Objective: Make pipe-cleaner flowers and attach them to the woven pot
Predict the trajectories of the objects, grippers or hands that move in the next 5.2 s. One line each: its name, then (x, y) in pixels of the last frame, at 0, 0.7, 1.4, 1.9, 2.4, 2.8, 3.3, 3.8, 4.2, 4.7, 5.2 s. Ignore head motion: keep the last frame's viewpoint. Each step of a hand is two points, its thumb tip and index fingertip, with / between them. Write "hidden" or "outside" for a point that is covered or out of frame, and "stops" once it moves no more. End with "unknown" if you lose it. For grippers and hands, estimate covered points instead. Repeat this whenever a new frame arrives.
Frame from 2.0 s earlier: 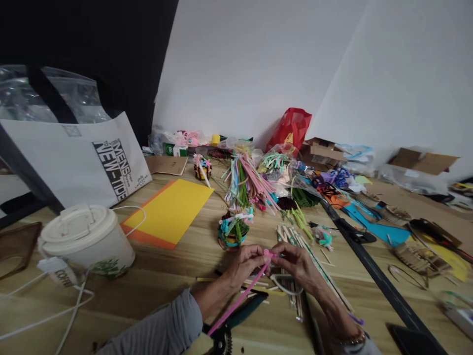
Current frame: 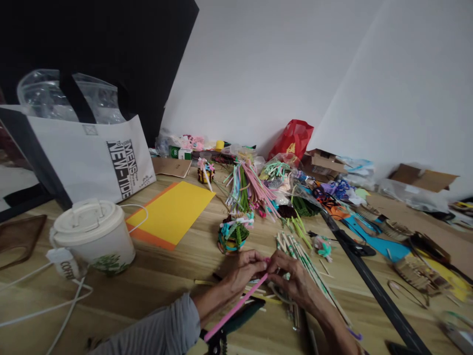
pink pipe cleaner: (259, 284) (263, 276) (262, 276) (265, 272) (277, 254) (276, 258) (273, 258) (270, 269) (263, 268) (262, 271) (261, 276)
left hand: (272, 266)/(267, 267) (272, 274)/(269, 263) (272, 255)/(267, 262) (276, 249)/(272, 258) (282, 252)/(278, 261) (278, 259)/(276, 263) (275, 260)/(274, 266) (275, 258)/(269, 266) (274, 258)/(270, 262) (271, 258)/(269, 265) (272, 261)/(267, 267)
right hand: (268, 274)/(270, 280) (270, 271)/(274, 270) (265, 270)/(266, 276) (271, 266)/(269, 271) (280, 261)/(279, 264) (281, 261)/(277, 258) (277, 258)/(275, 268) (276, 259)/(275, 272) (273, 258)/(272, 270) (269, 262)/(269, 265) (267, 264)/(270, 267)

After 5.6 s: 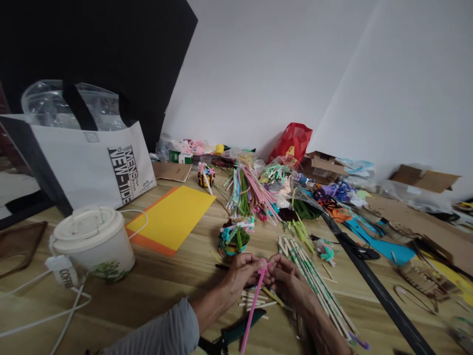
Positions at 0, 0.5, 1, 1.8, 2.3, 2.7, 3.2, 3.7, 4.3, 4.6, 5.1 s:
pink pipe cleaner: (261, 277) (261, 276) (261, 277) (260, 279) (266, 261) (262, 277) (262, 274) (261, 276) (261, 278) (262, 278) (263, 274)
left hand: (269, 261)/(267, 267) (268, 260)/(265, 264) (269, 263)/(267, 268) (268, 267)/(268, 269) (272, 264)/(267, 269) (270, 264)/(267, 272) (268, 261)/(268, 262) (269, 261)/(269, 269) (272, 267)/(267, 273) (273, 271)/(266, 273) (270, 262)/(265, 268)
right hand: (268, 267)/(270, 269) (270, 263)/(271, 269) (267, 269)/(267, 272) (271, 272)/(271, 279) (271, 265)/(269, 277) (270, 270)/(270, 281) (276, 260)/(272, 271) (273, 266)/(274, 273) (271, 268)/(271, 275) (269, 266)/(271, 275) (273, 263)/(274, 272)

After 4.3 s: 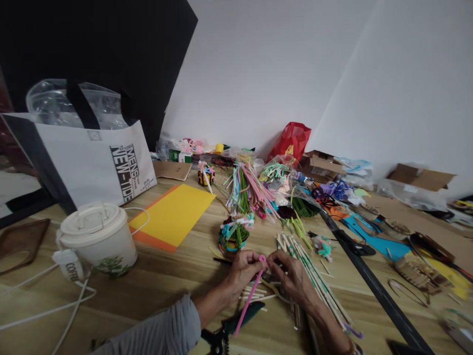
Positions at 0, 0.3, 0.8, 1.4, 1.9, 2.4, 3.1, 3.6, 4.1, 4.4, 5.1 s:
pink pipe cleaner: (260, 272) (261, 273) (262, 268) (267, 270) (267, 267) (268, 268) (268, 267) (268, 269) (269, 265) (269, 257) (271, 272)
left hand: (271, 262)/(266, 267) (271, 265)/(265, 268) (269, 256)/(264, 263) (269, 260)/(266, 266) (268, 255)/(265, 260) (266, 254)/(268, 263) (268, 256)/(266, 263) (269, 256)/(267, 265) (266, 256)/(266, 256) (267, 256)/(265, 256) (273, 273)/(276, 279)
right hand: (269, 262)/(269, 270) (268, 261)/(270, 270) (271, 258)/(272, 266) (272, 258)/(273, 265) (269, 264)/(268, 275) (270, 266)/(269, 275) (269, 266)/(267, 275) (269, 270)/(271, 277) (269, 268)/(268, 269) (274, 260)/(269, 262) (271, 272)/(276, 286)

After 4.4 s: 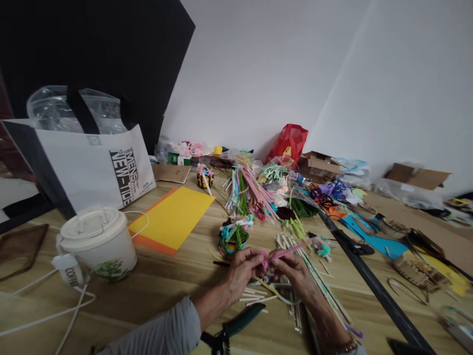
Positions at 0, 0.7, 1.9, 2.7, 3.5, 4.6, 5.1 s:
pink pipe cleaner: (269, 258) (271, 273) (273, 266) (267, 265) stops
left hand: (266, 257)/(265, 257) (272, 274)/(276, 280) (279, 260)/(274, 268) (272, 260)/(271, 267) (271, 261)/(269, 270) (271, 260)/(266, 267) (271, 260)/(266, 268)
right hand: (273, 261)/(269, 263) (270, 273)/(276, 287) (278, 266)/(277, 272) (274, 262)/(272, 266) (271, 262)/(271, 270) (271, 257)/(272, 270) (270, 262)/(271, 272)

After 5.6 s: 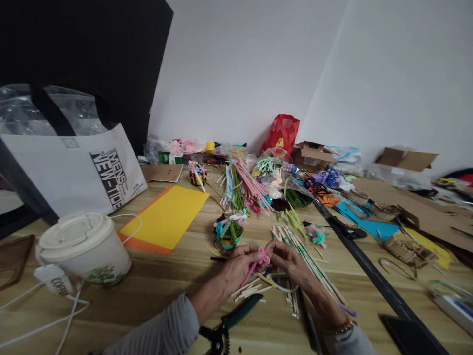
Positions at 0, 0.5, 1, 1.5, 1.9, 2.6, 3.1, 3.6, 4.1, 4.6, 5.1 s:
left hand: (266, 256)/(266, 256) (266, 252)/(264, 254) (267, 253)/(265, 259) (264, 250)/(264, 259) (264, 247)/(263, 251) (265, 251)/(262, 256) (264, 255)/(262, 258) (264, 255)/(261, 254) (273, 263)/(267, 262) stops
right hand: (268, 254)/(266, 258) (267, 252)/(266, 257) (267, 253)/(267, 259) (265, 254)/(267, 261) (259, 265)/(257, 263) (271, 267)/(270, 266) (277, 269)/(271, 270) (273, 257)/(270, 259) (265, 256)/(266, 263) (270, 258)/(271, 265) (267, 260)/(271, 261)

